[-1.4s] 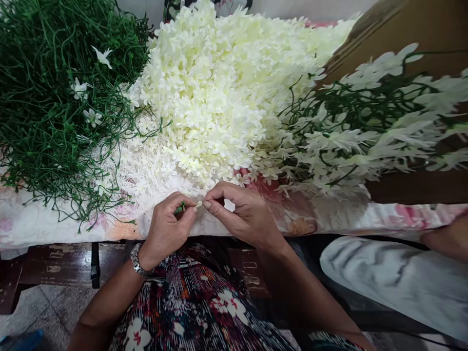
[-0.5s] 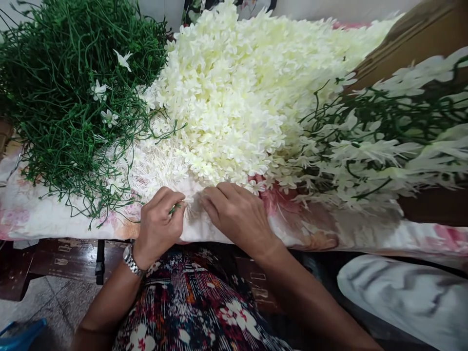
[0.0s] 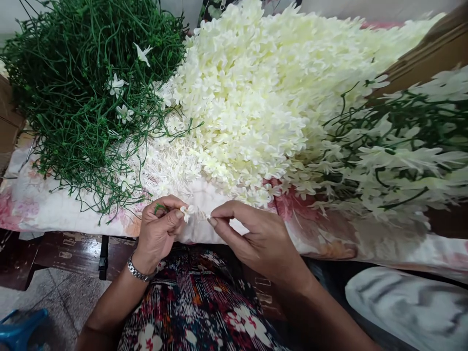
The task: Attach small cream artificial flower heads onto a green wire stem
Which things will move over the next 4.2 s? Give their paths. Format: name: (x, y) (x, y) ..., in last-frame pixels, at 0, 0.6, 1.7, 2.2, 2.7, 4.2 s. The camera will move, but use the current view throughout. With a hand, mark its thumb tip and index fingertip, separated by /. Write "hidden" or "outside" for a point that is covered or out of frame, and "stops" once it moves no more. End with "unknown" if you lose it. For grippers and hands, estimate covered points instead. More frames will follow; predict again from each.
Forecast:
green wire stem: (159, 209) (164, 224) (172, 219) (174, 227) (178, 236) (180, 228)
small cream flower head: (186, 212) (191, 220) (202, 216) (201, 223) (195, 223) (189, 218)
left hand: (184, 213)/(182, 210) (188, 221)/(191, 218) (181, 220)/(191, 214) (186, 225)/(196, 227) (184, 228)/(195, 228) (182, 225)/(181, 237)
right hand: (218, 221)/(212, 222) (201, 227)/(193, 226) (210, 222)/(207, 221) (213, 229)/(206, 227) (206, 227)/(203, 229) (198, 221)/(194, 224)

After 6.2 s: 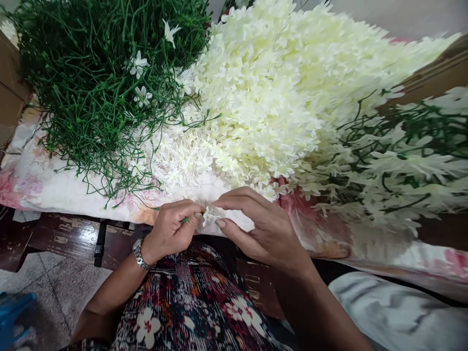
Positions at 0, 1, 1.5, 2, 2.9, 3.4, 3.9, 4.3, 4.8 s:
green wire stem: (187, 219) (190, 221) (189, 220) (191, 217) (190, 213) (200, 217) (202, 214) (200, 217) (171, 216)
small cream flower head: (208, 214) (204, 206) (201, 206) (208, 225) (196, 232) (204, 237) (212, 228) (213, 230) (179, 229)
small cream flower head: hidden hidden hidden hidden hidden hidden (232, 186) (214, 203) (193, 204)
left hand: (198, 216)/(206, 221) (195, 212)/(204, 209) (193, 210)/(200, 216) (193, 219)/(202, 192) (191, 213)/(204, 207) (204, 213)/(211, 211) (206, 207)/(217, 198) (214, 207)/(216, 206) (192, 208)/(191, 207)
right hand: (222, 222)/(214, 209) (213, 209)/(207, 207) (211, 207)/(203, 210) (231, 216)/(225, 209) (252, 202)/(248, 200) (252, 188)/(252, 186) (245, 192)/(240, 193) (222, 213)/(216, 206) (224, 201)/(218, 198)

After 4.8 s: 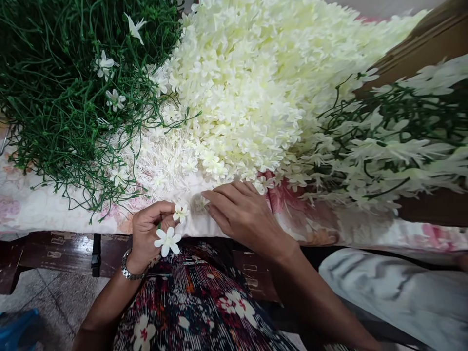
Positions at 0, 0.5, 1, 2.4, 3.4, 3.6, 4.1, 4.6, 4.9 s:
green wire stem: (159, 227) (162, 226) (160, 228) (179, 225) (192, 226) (190, 218) (192, 221) (191, 214) (188, 213)
small cream flower head: (167, 241) (169, 243) (168, 246) (187, 242) (204, 247) (193, 243) (195, 247) (195, 239) (195, 238)
small cream flower head: (180, 213) (182, 215) (182, 217) (202, 218) (199, 226) (211, 216) (199, 220) (195, 212) (193, 211)
left hand: (179, 217)/(179, 215) (181, 218)/(183, 217) (179, 221)/(183, 220) (182, 220)/(191, 218) (192, 223)/(197, 219) (187, 219)/(192, 221) (185, 224)/(195, 221) (185, 218)/(193, 222) (185, 216)/(191, 223)
right hand: (213, 204)/(207, 200) (228, 196)/(222, 185) (212, 219)/(203, 214) (209, 220)/(204, 219) (206, 227)/(201, 227) (217, 219)/(214, 219) (211, 223)/(202, 222) (203, 216)/(199, 217) (200, 214)/(196, 216)

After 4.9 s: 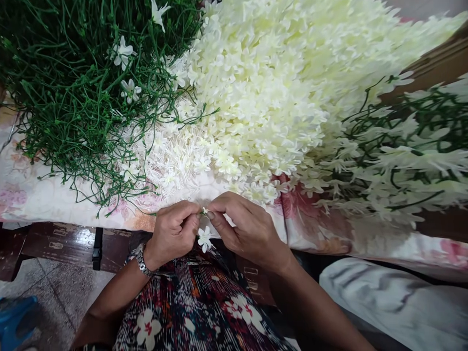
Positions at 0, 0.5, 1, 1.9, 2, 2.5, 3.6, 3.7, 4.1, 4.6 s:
small cream flower head: (205, 239) (205, 238) (195, 238) (198, 239) (198, 239) (200, 239) (190, 239) (191, 239) (192, 238) (194, 244)
right hand: (212, 215)/(209, 217) (209, 212)/(207, 216) (213, 228)/(208, 206) (215, 219)/(208, 217) (214, 218)/(208, 217) (211, 215)/(203, 213) (209, 221)/(204, 222) (209, 220)/(204, 221) (207, 216)/(202, 221) (216, 221)/(210, 204)

